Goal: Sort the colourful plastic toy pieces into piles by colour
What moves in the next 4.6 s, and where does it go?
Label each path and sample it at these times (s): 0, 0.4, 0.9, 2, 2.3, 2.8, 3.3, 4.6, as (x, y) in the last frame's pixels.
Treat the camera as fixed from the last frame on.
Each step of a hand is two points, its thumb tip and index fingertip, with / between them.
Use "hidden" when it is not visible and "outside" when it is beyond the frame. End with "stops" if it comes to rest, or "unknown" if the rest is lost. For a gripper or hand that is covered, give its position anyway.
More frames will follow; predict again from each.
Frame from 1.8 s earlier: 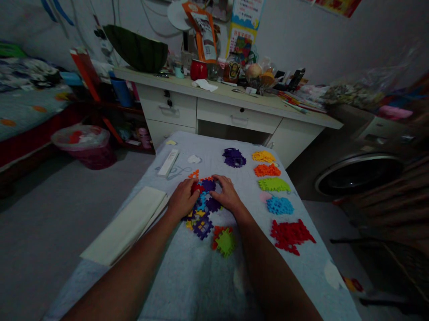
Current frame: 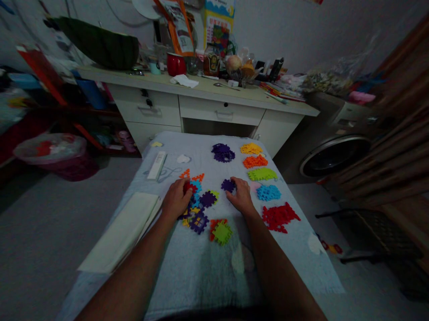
solid purple square piece: (229, 185) (228, 185) (229, 169) (223, 157) hidden hidden hidden hidden
solid purple square piece: (208, 200) (208, 200) (208, 200) (208, 200) (207, 200) (212, 192) (218, 186) (224, 154)
right hand: (227, 192)/(229, 179) (229, 192)/(230, 178) (228, 175)/(231, 166) (223, 167)/(220, 160) (211, 205)/(209, 189) (216, 198)/(211, 189) (222, 184)/(221, 194) (224, 152)/(229, 149)

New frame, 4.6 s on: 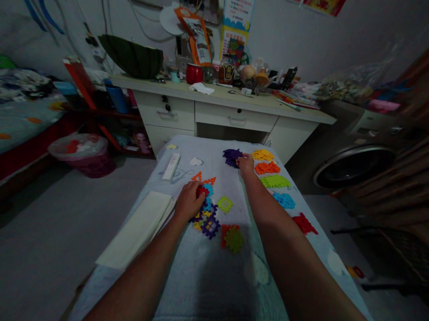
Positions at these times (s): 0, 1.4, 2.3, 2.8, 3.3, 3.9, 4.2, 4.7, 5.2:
solid green square piece: (235, 240) (235, 240) (242, 213) (244, 208) (246, 205) (281, 176) (281, 181) hidden hidden
green square frame piece: (225, 204) (227, 202) (234, 191) stops
orange triangle piece: (226, 233) (226, 233) (230, 214) (232, 202) (239, 205) stops
purple lattice square piece: (210, 226) (210, 226) (211, 229) (222, 202) stops
red square piece: (202, 191) (215, 188) stops
right hand: (236, 156)/(241, 154) (222, 213)/(225, 190) (203, 243)/(205, 207) (228, 209)/(232, 189) (249, 213)/(246, 212) (287, 178)/(287, 177) (287, 181)/(288, 181) (256, 188)/(253, 184) (244, 199)/(234, 188)

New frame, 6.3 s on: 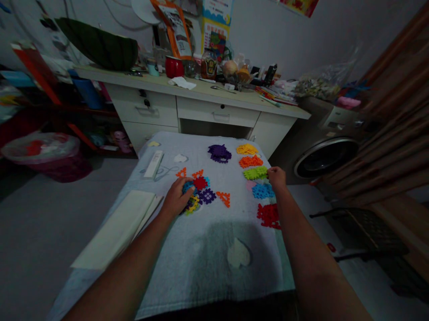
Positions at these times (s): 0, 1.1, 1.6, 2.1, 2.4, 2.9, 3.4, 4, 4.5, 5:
orange triangle piece: (225, 199) (232, 183) (245, 169) (255, 159) hidden hidden hidden hidden hidden hidden
purple lattice square piece: (207, 196) (207, 196) (207, 196) (207, 196) (207, 196) (207, 195) (213, 188) (217, 162) hidden hidden

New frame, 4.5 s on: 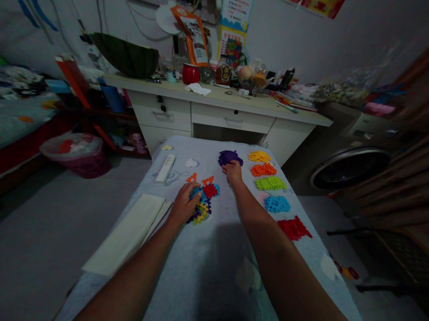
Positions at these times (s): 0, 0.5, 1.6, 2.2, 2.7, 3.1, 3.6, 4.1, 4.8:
red square piece: (210, 191) (210, 191) (223, 182) (287, 218) (293, 230) hidden hidden hidden hidden
solid blue square piece: (217, 190) (217, 190) (217, 190) (217, 190) (217, 190) (217, 190) (217, 189) (276, 190) (279, 201)

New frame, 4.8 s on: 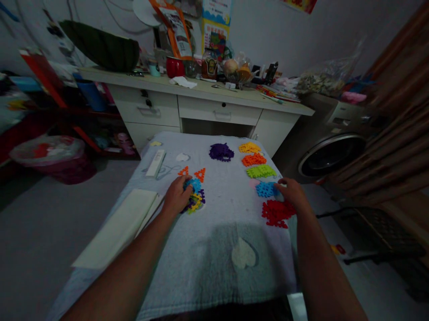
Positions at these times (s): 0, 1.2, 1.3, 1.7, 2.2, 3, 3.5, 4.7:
orange triangle piece: (200, 175) (208, 169) (218, 161) (256, 154) (258, 157) hidden hidden hidden
orange triangle piece: (184, 172) (184, 172) (184, 172) (184, 172) (184, 172) (182, 173) (199, 167) hidden
left hand: (191, 186)/(193, 179) (194, 189)/(197, 181) (194, 189)/(197, 182) (194, 189)/(197, 183) (194, 188)/(196, 183) (176, 183)/(172, 170) (179, 183)/(175, 170) (182, 184)/(184, 174)
right hand: (274, 184)/(276, 184) (211, 172)/(209, 168) (221, 166)/(219, 163) (259, 152)/(256, 153) (264, 154)/(261, 154) (184, 178)/(182, 171) (202, 169)/(200, 165) (232, 165)/(228, 161)

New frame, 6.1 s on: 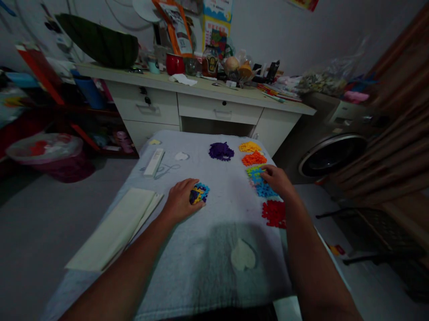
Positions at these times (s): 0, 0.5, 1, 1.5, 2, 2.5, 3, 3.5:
blue lattice square piece: (257, 175) (274, 185) hidden hidden hidden hidden hidden hidden
blue square frame piece: (203, 190) (203, 190) (203, 190) (209, 192) (227, 184) (278, 182) (275, 187) hidden
right hand: (260, 174)/(259, 171) (281, 184)/(279, 182) (233, 187)/(230, 184) (210, 197)/(209, 192) (233, 181)/(230, 183) (285, 181)/(283, 179) (285, 186)/(282, 186) (217, 191)/(214, 183)

